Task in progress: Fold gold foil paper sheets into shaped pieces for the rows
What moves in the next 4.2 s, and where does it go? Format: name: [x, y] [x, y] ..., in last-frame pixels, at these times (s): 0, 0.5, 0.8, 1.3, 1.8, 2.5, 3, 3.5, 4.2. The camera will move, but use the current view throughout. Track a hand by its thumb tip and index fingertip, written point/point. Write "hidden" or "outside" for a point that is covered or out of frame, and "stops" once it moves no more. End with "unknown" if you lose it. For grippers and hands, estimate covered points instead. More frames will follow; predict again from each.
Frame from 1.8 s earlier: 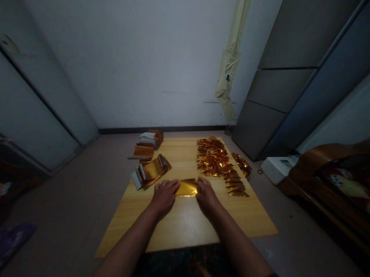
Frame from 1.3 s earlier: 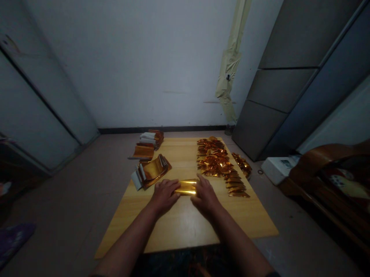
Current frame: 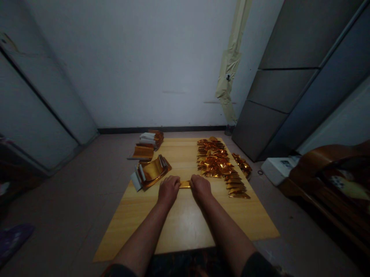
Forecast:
left hand: [179, 183]/[180, 181] [179, 183]/[180, 181] [180, 183]/[181, 183] [180, 183]/[181, 185] [180, 185]/[181, 185] [177, 185]/[182, 185] [178, 187]/[182, 179] [178, 187]/[182, 180] [176, 191]/[180, 190]
right hand: [191, 181]/[192, 183] [191, 181]/[192, 182] [192, 181]/[192, 180] [192, 183]/[191, 183] [187, 186]/[191, 181] [198, 188]/[194, 184] [196, 189]/[193, 180] [196, 186]/[193, 179] [197, 190]/[193, 188]

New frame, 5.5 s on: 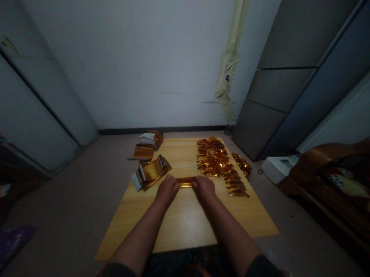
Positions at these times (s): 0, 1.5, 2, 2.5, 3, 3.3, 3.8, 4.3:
left hand: [178, 183]/[176, 186] [178, 185]/[181, 188] [179, 185]/[180, 187] [175, 187]/[181, 186] [179, 186]/[183, 185] [178, 186]/[184, 183] [181, 188]/[184, 187] [179, 192]/[180, 192]

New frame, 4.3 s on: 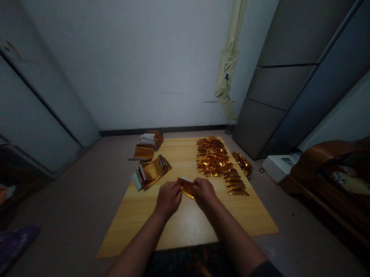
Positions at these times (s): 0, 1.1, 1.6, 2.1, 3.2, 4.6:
left hand: [179, 192]/[181, 191] [178, 186]/[183, 185] [179, 192]/[185, 189] [183, 199]/[186, 195] [182, 196]/[184, 193] [183, 197]/[188, 195]
right hand: [195, 188]/[193, 189] [187, 196]/[188, 194] [192, 198]/[190, 197] [194, 189]/[192, 178] [197, 186]/[195, 177] [200, 189]/[196, 178]

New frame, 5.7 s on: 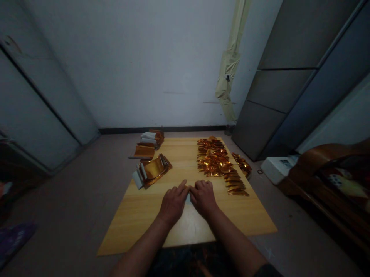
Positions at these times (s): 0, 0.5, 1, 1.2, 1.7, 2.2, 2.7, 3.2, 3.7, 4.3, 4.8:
left hand: [183, 196]/[188, 188] [181, 198]/[188, 189] [181, 197]/[188, 190] [182, 196]/[188, 190] [181, 197]/[188, 191] [179, 199]/[188, 190] [184, 197]/[187, 187] [181, 194]/[186, 191] [186, 197]/[187, 194] stops
right hand: [190, 193]/[189, 189] [196, 197]/[194, 195] [195, 199]/[192, 194] [197, 200]/[192, 195] [191, 198]/[189, 193] [201, 197]/[196, 194] [197, 198]/[194, 194] [196, 197]/[194, 194] [194, 193]/[192, 193] [194, 190]/[193, 192] [192, 187]/[193, 189]

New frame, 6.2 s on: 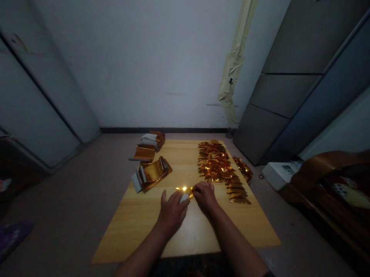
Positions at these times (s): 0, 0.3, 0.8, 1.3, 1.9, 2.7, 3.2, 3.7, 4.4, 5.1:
gold foil paper sheet: [186, 193] [186, 194] [185, 194] [185, 194] [185, 194] [185, 195] [186, 184] stops
left hand: [183, 207]/[191, 200] [183, 207]/[191, 200] [183, 206]/[190, 200] [180, 206]/[189, 201] [177, 205]/[189, 200] [182, 208]/[189, 202] [182, 192]/[185, 192] [185, 194]/[189, 192] stops
right hand: [196, 192]/[192, 192] [193, 194]/[193, 194] [197, 194]/[193, 194] [195, 194]/[193, 195] [196, 193]/[193, 195] [197, 193]/[191, 194] [190, 200]/[188, 198] [193, 197]/[186, 195] [192, 196]/[187, 195] [190, 196]/[188, 196]

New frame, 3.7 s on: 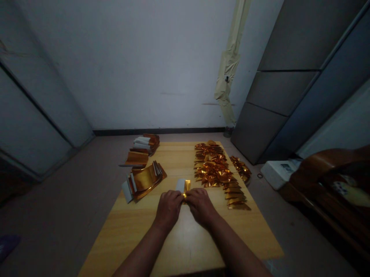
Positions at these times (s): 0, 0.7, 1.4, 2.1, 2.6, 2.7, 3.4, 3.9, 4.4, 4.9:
left hand: [181, 200]/[185, 198] [182, 201]/[186, 197] [180, 200]/[185, 198] [175, 206]/[183, 202] [175, 206]/[185, 198] [175, 206]/[185, 199] [176, 206]/[184, 199] [176, 207]/[185, 198] [179, 205]/[185, 200] [179, 199]/[183, 198]
right hand: [189, 203]/[182, 201] [188, 202]/[183, 202] [186, 202]/[184, 202] [185, 194]/[186, 197] [187, 194]/[186, 196] stops

